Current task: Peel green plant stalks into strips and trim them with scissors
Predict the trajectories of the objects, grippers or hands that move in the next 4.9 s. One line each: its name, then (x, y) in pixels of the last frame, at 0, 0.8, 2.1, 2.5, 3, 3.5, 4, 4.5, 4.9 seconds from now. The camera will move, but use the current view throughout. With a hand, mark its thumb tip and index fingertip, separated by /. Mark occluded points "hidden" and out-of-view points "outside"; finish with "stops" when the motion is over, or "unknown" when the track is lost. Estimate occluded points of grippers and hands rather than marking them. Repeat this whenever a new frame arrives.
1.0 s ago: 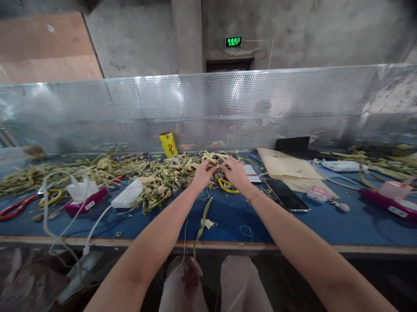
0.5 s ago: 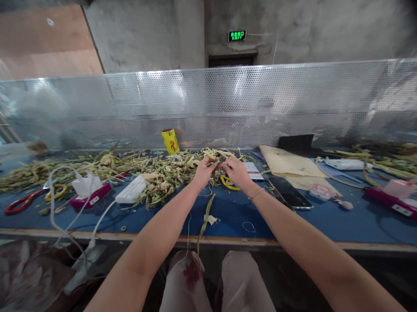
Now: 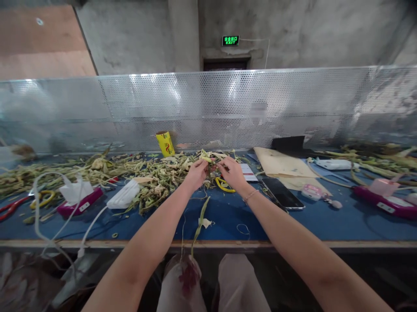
left hand: (210, 159)/(212, 160) (214, 164)/(209, 167) (217, 163)/(212, 168) (217, 164)/(212, 167) (217, 169)/(217, 168) (212, 162)/(208, 164) (218, 167)/(214, 168) (218, 170)/(215, 168) (217, 164)/(215, 167)
right hand: (218, 164)/(217, 168) (217, 167)/(216, 167) (219, 166)/(216, 169) (219, 166)/(217, 168) (218, 163)/(221, 166) (220, 161)/(216, 160) (216, 165)/(216, 168) (216, 164)/(220, 168) (215, 162)/(222, 169)

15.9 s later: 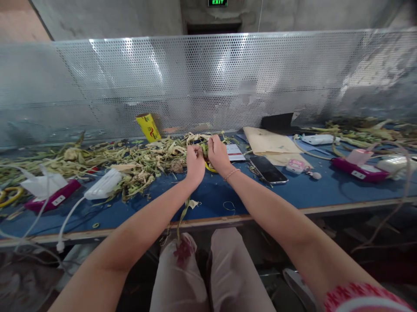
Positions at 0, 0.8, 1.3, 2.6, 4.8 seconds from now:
left hand: (200, 148)/(200, 151) (202, 148)/(202, 152) (202, 149)/(202, 152) (205, 147)/(203, 151) (193, 143)/(192, 146)
right hand: (208, 140)/(207, 144) (209, 138)/(209, 146) (208, 138)/(210, 147) (210, 136)/(212, 145) (202, 147)/(204, 150)

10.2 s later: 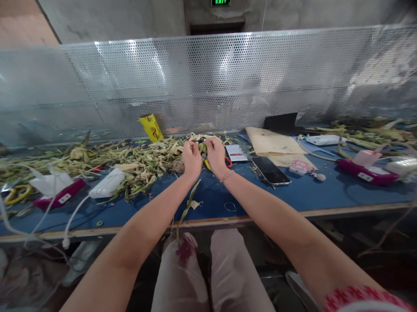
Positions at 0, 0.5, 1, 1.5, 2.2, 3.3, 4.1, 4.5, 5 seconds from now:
left hand: (198, 141)/(196, 148) (200, 142)/(199, 151) (208, 149)/(198, 146) (209, 149)/(201, 147) (196, 144)/(195, 150) (192, 144)/(190, 146) unknown
right hand: (207, 140)/(206, 146) (209, 139)/(208, 144) (208, 139)/(207, 144) (208, 141)/(209, 144) (199, 149)/(206, 153) (201, 153)/(205, 151) (198, 149)/(206, 153) (199, 147)/(203, 152) (201, 150)/(204, 157)

